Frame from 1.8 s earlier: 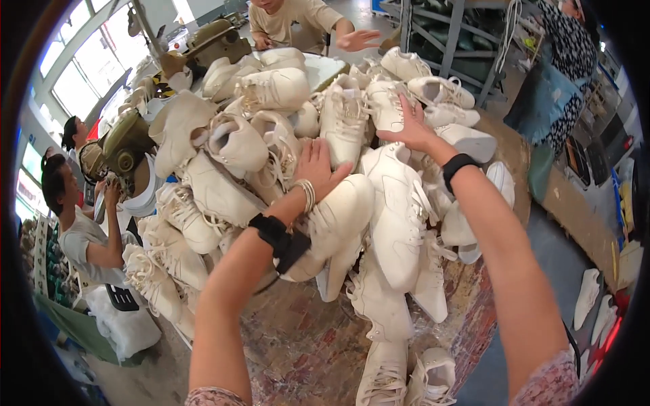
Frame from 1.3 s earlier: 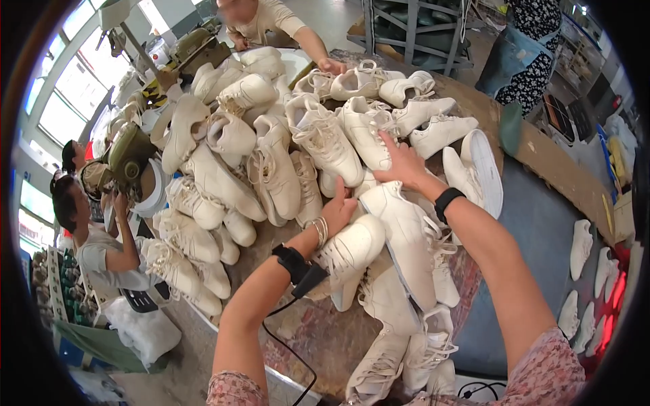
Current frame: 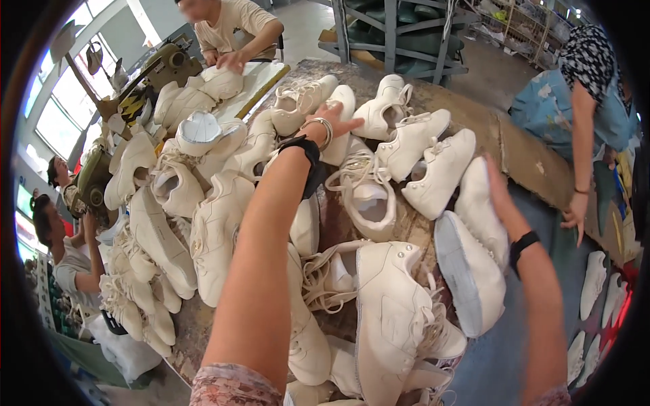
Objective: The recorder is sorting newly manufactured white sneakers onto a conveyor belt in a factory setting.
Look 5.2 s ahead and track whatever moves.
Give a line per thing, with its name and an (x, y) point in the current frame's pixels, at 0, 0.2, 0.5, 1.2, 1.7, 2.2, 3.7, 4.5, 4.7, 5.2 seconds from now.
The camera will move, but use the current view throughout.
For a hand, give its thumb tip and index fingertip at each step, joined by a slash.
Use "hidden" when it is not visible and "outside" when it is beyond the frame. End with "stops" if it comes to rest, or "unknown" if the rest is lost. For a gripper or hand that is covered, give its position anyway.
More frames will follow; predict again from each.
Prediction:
white sneaker: (338, 122) (333, 145) (308, 216) (274, 273) hidden hidden hidden hidden hidden hidden
white sneaker: (480, 208) (459, 213) (456, 264) (436, 293) (417, 285) (449, 316) hidden hidden hidden hidden
white sneaker: (303, 101) (303, 101) (303, 101) (291, 99) (296, 143) (305, 207) hidden hidden hidden hidden
left hand: (363, 125)/(337, 103) (351, 160)/(337, 131) (321, 238)/(313, 195) (304, 122)/(269, 103) (244, 170)/(252, 160) (248, 248)/(253, 234) outside outside outside outside
right hand: (490, 161)/(485, 154) (460, 158)/(453, 156) (453, 214)/(447, 207) (437, 261)/(431, 248) (419, 254)/(417, 246) (469, 296)/(466, 289) outside outside outside outside

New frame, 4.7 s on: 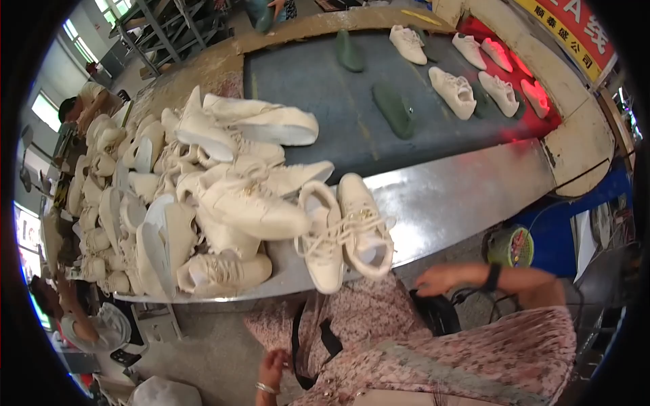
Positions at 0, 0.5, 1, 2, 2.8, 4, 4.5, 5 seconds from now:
white sneaker: (364, 225) (369, 226) (418, 201) (333, 52) (307, 33) stops
left hand: (280, 354)/(284, 352) (257, 297)/(262, 291) (283, 277)/(288, 275) (276, 251)/(279, 254) (288, 287)/(291, 289) (301, 264)/(304, 257) (297, 272)/(302, 265) (291, 257)/(295, 250)
right hand: (419, 295)/(426, 293) (396, 237)/(391, 220) (432, 165)/(433, 139) (332, 66)/(336, 45) (295, 109)/(288, 99) (114, 199)/(104, 198) (108, 193)/(102, 185) (102, 262)/(103, 256)

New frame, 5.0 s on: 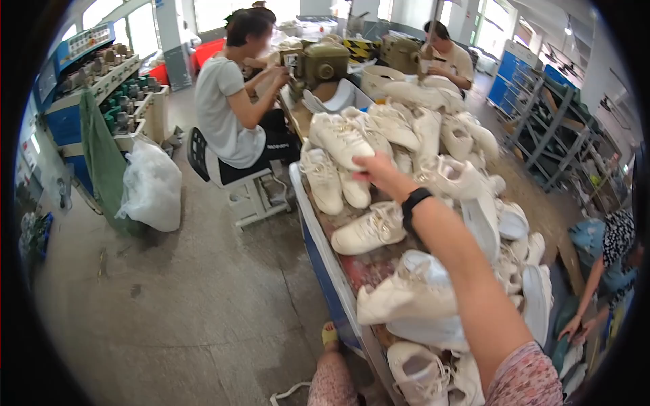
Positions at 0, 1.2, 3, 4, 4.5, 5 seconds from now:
white sneaker: (342, 140) outside (549, 405) stops
white sneaker: (364, 141) (364, 141) (364, 141) (364, 141) (359, 137) (604, 229)
left hand: (419, 394)/(423, 392) (402, 403)/(403, 402) (460, 336)/(464, 308) (475, 335)/(478, 310) (477, 348)/(478, 324) (457, 327)/(465, 305)
right hand: (353, 163)/(357, 160) outside/(539, 405) (517, 319)/(534, 299) (512, 214)/(524, 219) (372, 163)/(385, 151) (611, 264)/(610, 248)

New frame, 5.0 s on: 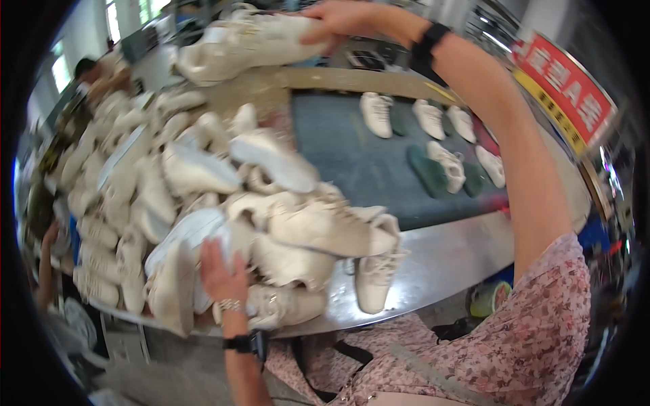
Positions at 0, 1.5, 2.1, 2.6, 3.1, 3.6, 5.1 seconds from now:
white sneaker: (378, 266) (378, 266) (378, 266) (379, 288) (431, 253) (451, 252) (459, 254)
white sneaker: (249, 46) (410, 176) stops
white sneaker: (104, 252) (104, 252) (104, 252) (104, 252) (104, 252) (104, 252) (434, 261)
left hand: (239, 254)/(218, 239) (236, 250)/(219, 234) (238, 249)/(222, 235) (235, 245)/(217, 230) (216, 253)/(197, 235) (115, 251)/(109, 263) (433, 241)/(445, 234)
right hand: (309, 49)/(301, 41) (380, 199)/(366, 182) (371, 213)/(366, 211) (411, 251)/(390, 241) (469, 276)/(470, 261) (474, 292)/(476, 279) (469, 296)/(470, 279)

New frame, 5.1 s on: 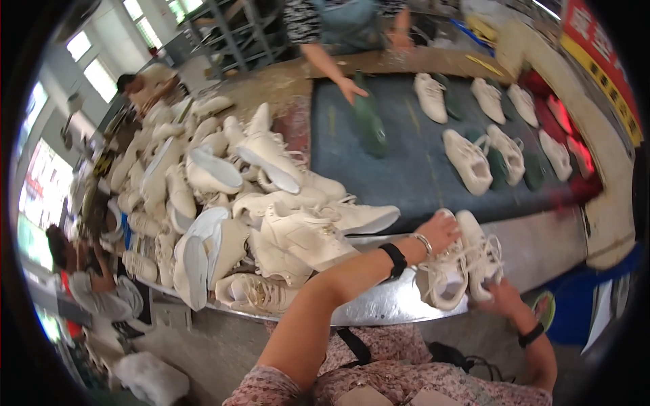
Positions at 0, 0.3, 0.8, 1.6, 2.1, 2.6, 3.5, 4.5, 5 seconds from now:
white sneaker: (270, 160) (270, 160) (275, 162) (340, 101) (362, 99) (410, 93) stops
white sneaker: hidden hidden hidden hidden hidden hidden (130, 197) (394, 148) (394, 135)
left hand: (443, 242)/(459, 233) (352, 157)/(350, 147) (220, 172)/(223, 170) (217, 176)/(218, 167) (222, 179)/(226, 170) (230, 170)/(231, 160) (271, 171)/(270, 170) (221, 176)/(223, 167) (220, 173)/(223, 165)
right hand: (482, 308)/(488, 287) (454, 207)/(452, 199) (274, 120)/(280, 121) (321, 94)/(324, 77) (345, 98)/(350, 82) (293, 154)/(281, 147) (140, 186)/(138, 178) (424, 136)/(407, 120) (379, 163)/(376, 144)

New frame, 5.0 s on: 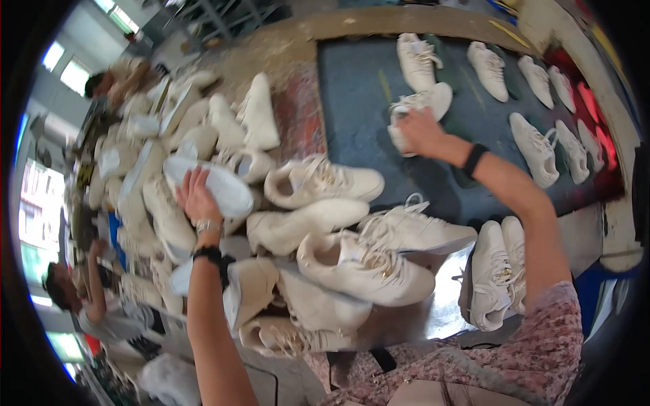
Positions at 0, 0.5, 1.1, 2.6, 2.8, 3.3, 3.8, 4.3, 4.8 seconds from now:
white sneaker: (420, 114) (445, 142) hidden hidden (462, 139) stops
white sneaker: (207, 315) (207, 315) (207, 315) (219, 384) outside (188, 386) (349, 283) (434, 306) (434, 309)
white sneaker: (249, 292) (249, 292) (249, 292) (249, 292) (249, 292) (214, 275) (425, 317) (472, 280) (478, 282)
left hand: (204, 185)/(206, 171) (204, 185)/(202, 171) (277, 381)/(268, 378) (258, 386)/(249, 388) outside outside (381, 372)/(329, 404) (426, 348)/(417, 345) (416, 348)/(415, 337)
right hand: (406, 151)/(402, 126) (471, 180)/(461, 169) (333, 286)/(298, 287) (275, 330)/(250, 322) (264, 324)/(221, 321) (272, 291)/(256, 251) (449, 329)/(412, 333) (467, 323)/(457, 323) (434, 343)/(445, 333)

